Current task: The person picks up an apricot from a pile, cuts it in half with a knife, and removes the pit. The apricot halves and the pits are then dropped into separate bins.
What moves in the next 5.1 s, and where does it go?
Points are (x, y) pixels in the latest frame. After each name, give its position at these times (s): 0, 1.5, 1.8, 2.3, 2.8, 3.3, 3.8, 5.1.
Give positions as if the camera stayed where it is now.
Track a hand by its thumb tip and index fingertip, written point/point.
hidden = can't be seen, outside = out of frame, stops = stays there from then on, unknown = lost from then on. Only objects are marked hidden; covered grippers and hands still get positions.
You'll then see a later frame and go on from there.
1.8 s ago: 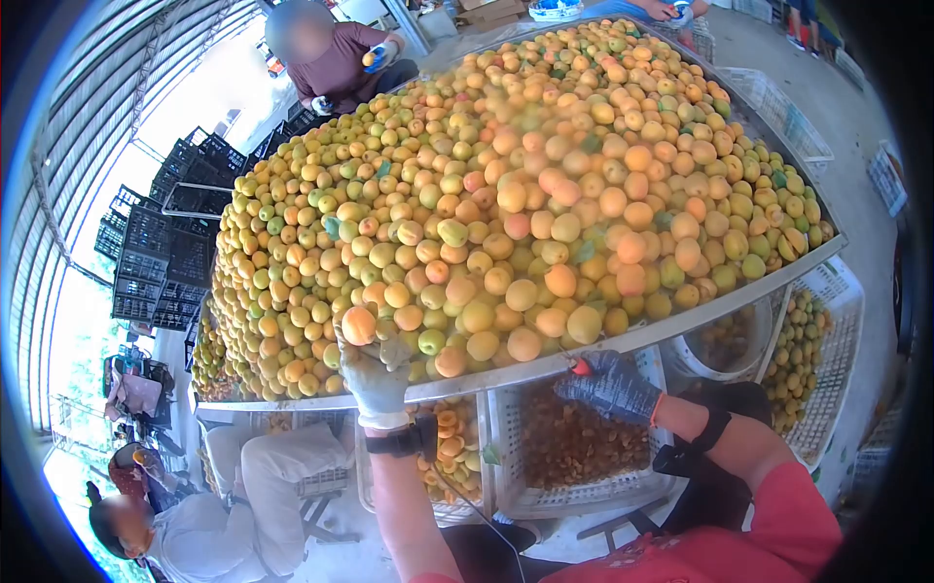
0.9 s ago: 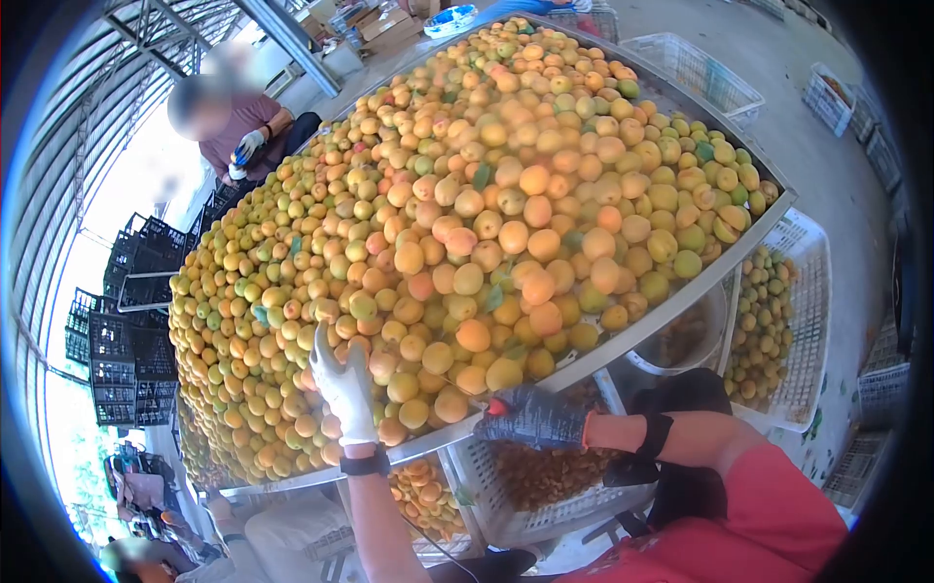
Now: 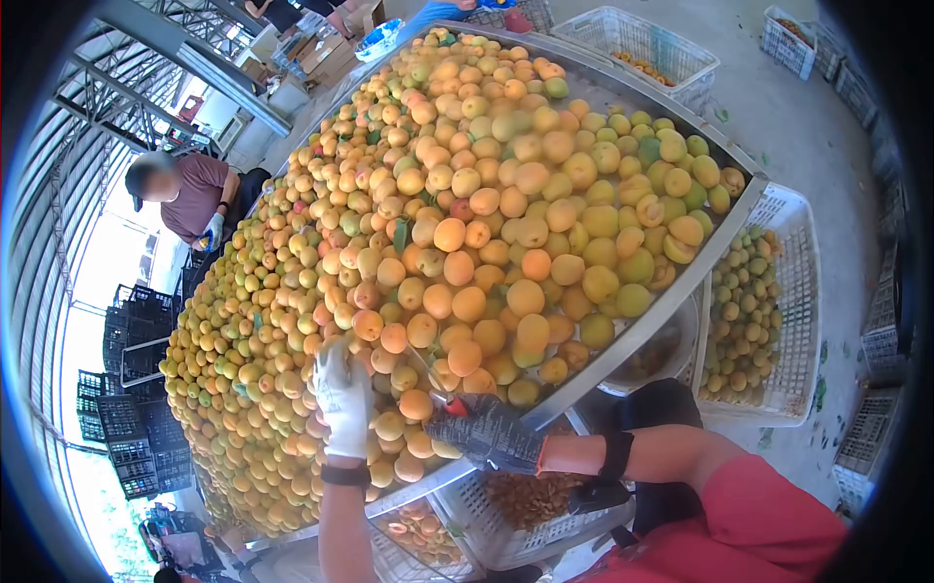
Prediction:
red-handled knife: (445, 401) (435, 465) (434, 463) (449, 459) (435, 531) (426, 551) outside outside
orange apricot: hidden hidden hidden (349, 359) (394, 526) (411, 568) (393, 580) outside
left hand: (362, 363)/(353, 343) (326, 355)/(309, 334) (348, 351)/(338, 329) (346, 373)/(336, 344) (396, 547)/(372, 509) outside/(387, 547) (366, 582)/(393, 566) outside
right hand: (430, 429)/(433, 432) (436, 491)/(445, 472) (431, 487)/(443, 469) (444, 477)/(445, 470) (446, 540)/(450, 538) outside/(415, 548) outside outside

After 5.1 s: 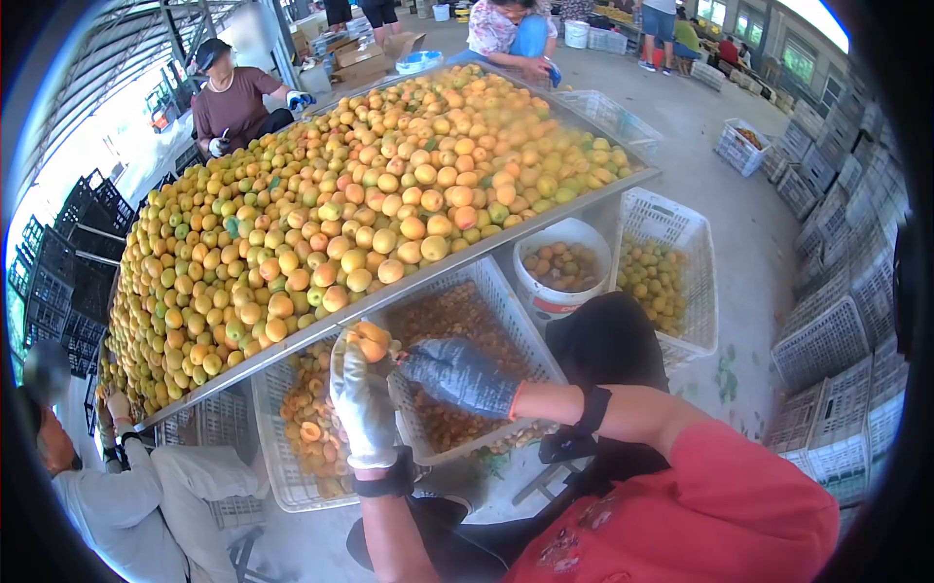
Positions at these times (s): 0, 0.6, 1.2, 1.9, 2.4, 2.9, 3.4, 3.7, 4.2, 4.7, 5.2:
red-handled knife: (397, 354) (398, 358) (404, 367) (416, 379) (415, 344) (419, 357) (385, 307) (422, 286) (436, 290) stops
orange apricot: (371, 343) (368, 347) (376, 356) (363, 358) (359, 377) (355, 398) (343, 405) (395, 391) (399, 391) (411, 394) hidden
left hand: (349, 350)/(355, 322) (350, 350)/(369, 331) (354, 354)/(372, 337) (335, 361)/(372, 345) (399, 368)/(409, 362) (324, 387)/(367, 383) (314, 399)/(342, 387) (367, 376)/(393, 381) (379, 378)/(396, 374) (404, 379)/(405, 375) (370, 383)/(365, 384)
right hand: (406, 361)/(407, 368) (403, 364)/(406, 367) (409, 370)/(418, 384) (433, 390)/(438, 378) (410, 360)/(419, 360) (417, 366)/(424, 379) (368, 324)/(370, 340) (390, 295)/(395, 322) (411, 298)/(421, 318) (411, 291)/(420, 316) (413, 302)/(420, 312)

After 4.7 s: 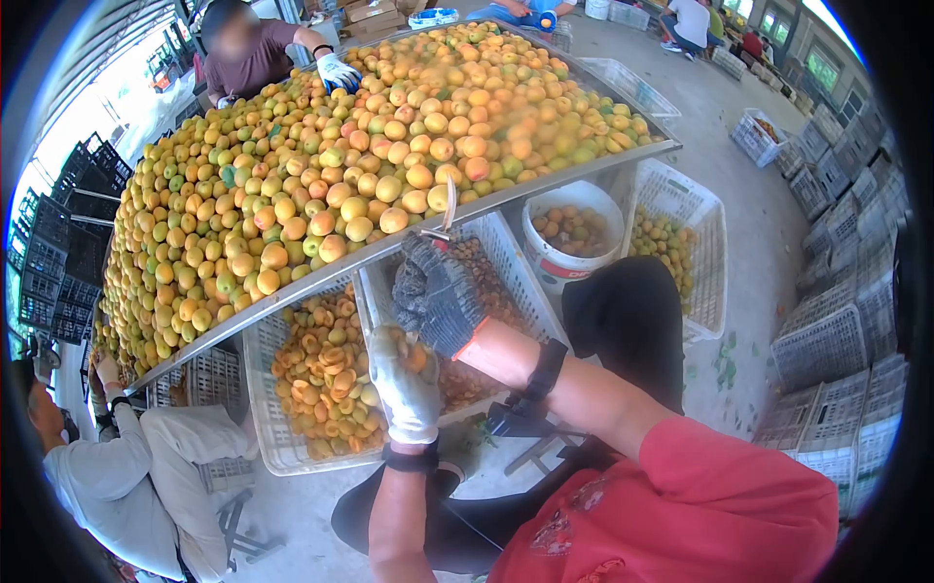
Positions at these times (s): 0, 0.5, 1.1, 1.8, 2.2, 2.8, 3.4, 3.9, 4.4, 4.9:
red-handled knife: (441, 235) (437, 241) (489, 195) (439, 268) (412, 331) (417, 337) (404, 329) (390, 333) (399, 327) (397, 324)
orange apricot: hidden hidden hidden (411, 277) (356, 317) (367, 318) (371, 315) (361, 319) (365, 314) (370, 311)
left hand: (404, 337)/(404, 333) (365, 341)/(360, 342) (397, 221)/(384, 202) (402, 287)/(396, 259) (344, 331)/(348, 298) (354, 327)/(365, 305) (363, 323)/(363, 297) (337, 326)/(366, 304) (357, 324)/(364, 302) (355, 319)/(375, 299)
right hand: (416, 239)/(426, 268) (418, 252)/(425, 264) (498, 208)/(488, 211) (450, 275)/(439, 278) (430, 340)/(421, 331) (432, 350)/(428, 332) (417, 337)/(412, 339) (402, 341)/(406, 341) (406, 336)/(407, 337) (408, 334)/(407, 335)

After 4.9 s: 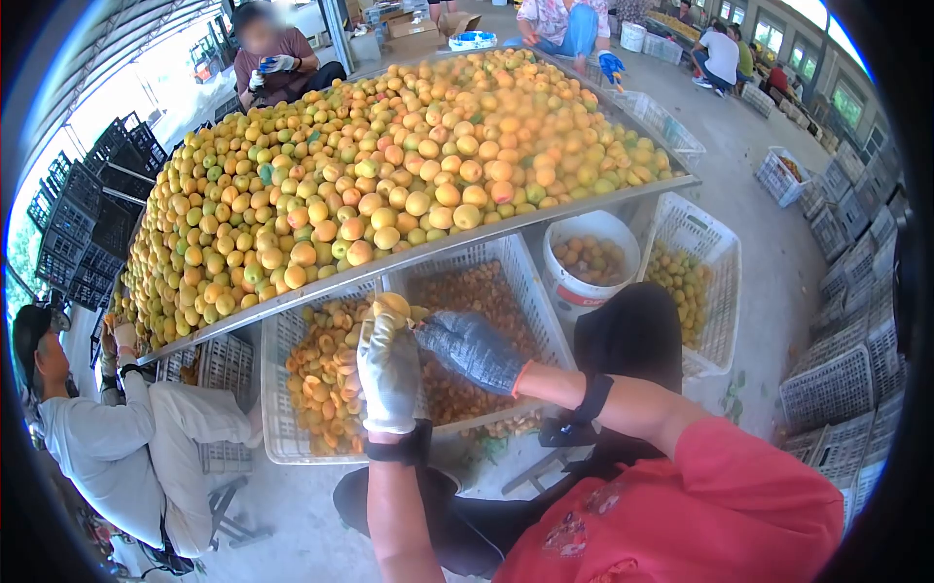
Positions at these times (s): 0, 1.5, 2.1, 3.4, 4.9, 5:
red-handled knife: (413, 325) (434, 266) (400, 317) (444, 257) (477, 266) (477, 279)
orange apricot: (390, 309) (408, 334) (360, 374) (403, 362) (481, 384) (458, 368)
orange apricot half: hidden (438, 312) (420, 354) hidden hidden hidden
left hand: (375, 314)/(396, 299) (387, 331)/(408, 319) (345, 365)/(357, 352) (404, 364)/(399, 344) (477, 367)/(476, 362) (451, 355)/(455, 352)
right hand: (421, 334)/(421, 336) (430, 291)/(423, 293) (418, 352)/(407, 348) (426, 283)/(427, 290) (457, 274)/(460, 281) (459, 294)/(463, 295)

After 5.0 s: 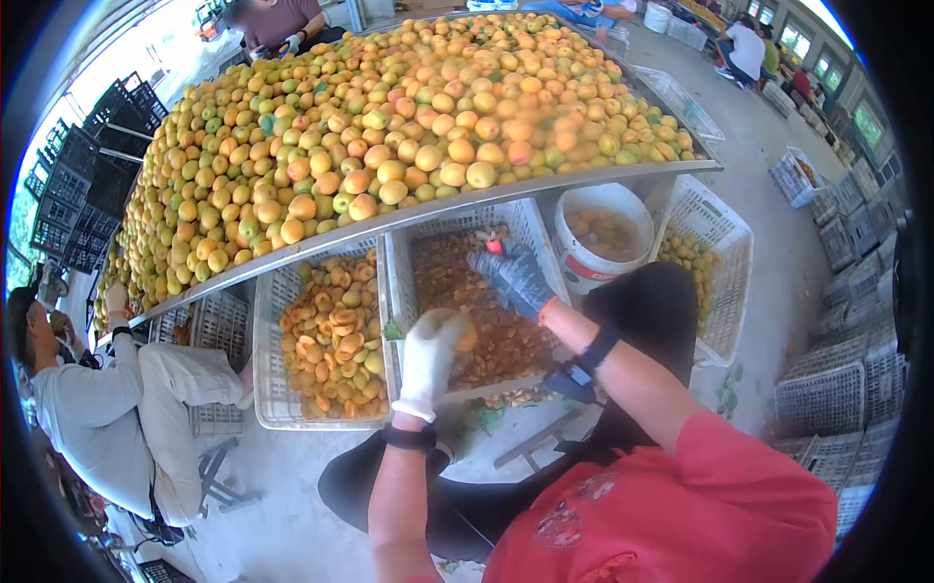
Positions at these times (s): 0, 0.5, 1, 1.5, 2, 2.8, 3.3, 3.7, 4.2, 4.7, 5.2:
red-handled knife: (490, 242) (455, 259) (408, 280) (434, 310) (525, 256) (572, 196) (486, 231) (445, 310) (444, 315) (433, 291) (438, 301)
orange apricot: (464, 337) (341, 353) (411, 341) (405, 336) hidden hidden hidden hidden hidden hidden hidden
yellow apricot: hidden hidden hidden hidden hidden (536, 184) (443, 254) (397, 284) (411, 292) (403, 273) (415, 285)
left hand: (457, 323)/(462, 319) (285, 339)/(333, 312) (351, 311)/(396, 284) (379, 308)/(383, 286) (461, 185)/(445, 170) (538, 202)/(523, 162) (418, 256)/(445, 242) (360, 281)/(403, 270) (381, 285)/(414, 278) (388, 281)/(413, 278) (395, 283)/(422, 287)
right hand: (470, 256)/(474, 258) (442, 286)/(442, 295) (393, 305)/(408, 298) (428, 334)/(437, 327) (526, 277)/(530, 272) (569, 211)/(562, 216) (491, 261)/(489, 249) (458, 326)/(457, 314) (455, 320)/(454, 326) (437, 302)/(432, 314) (442, 306)/(440, 326)

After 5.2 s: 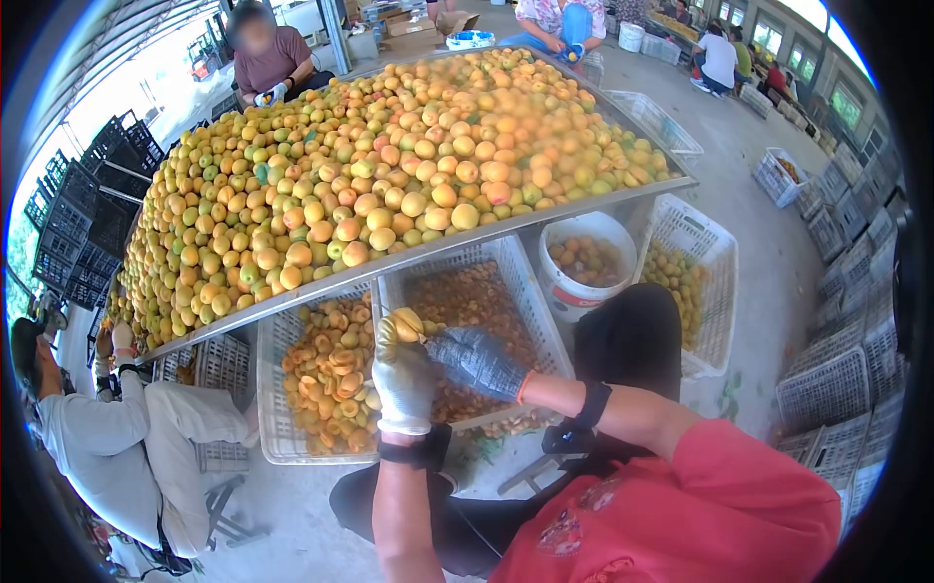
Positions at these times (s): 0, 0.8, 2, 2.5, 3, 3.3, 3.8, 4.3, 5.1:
red-handled knife: (426, 338) (433, 343) (441, 303) (451, 259) (433, 270) (437, 257) (452, 250) (453, 251) (433, 325)
yellow apricot: (404, 325) (410, 323) hidden (405, 338) (391, 371) (424, 370) (435, 356) (431, 336) (305, 367)
yellow apricot half: hidden hidden hidden (449, 303) (429, 315) (423, 306) (433, 298) (446, 297) hidden
left hand: (386, 324)/(411, 326) (399, 324)/(418, 319) (429, 330)/(431, 323) (383, 326)/(424, 322) (362, 357)/(406, 357) (405, 353)/(434, 359) (409, 336)/(432, 330) (411, 320)/(436, 320) (327, 360)/(320, 355)
right hand: (430, 343)/(429, 360) (441, 343)/(439, 359) (432, 318)/(438, 324) (441, 291)/(434, 280) (426, 286)/(412, 292) (412, 304)/(408, 279) (420, 286)/(426, 266) (433, 293)/(432, 273) (431, 339)/(440, 328)

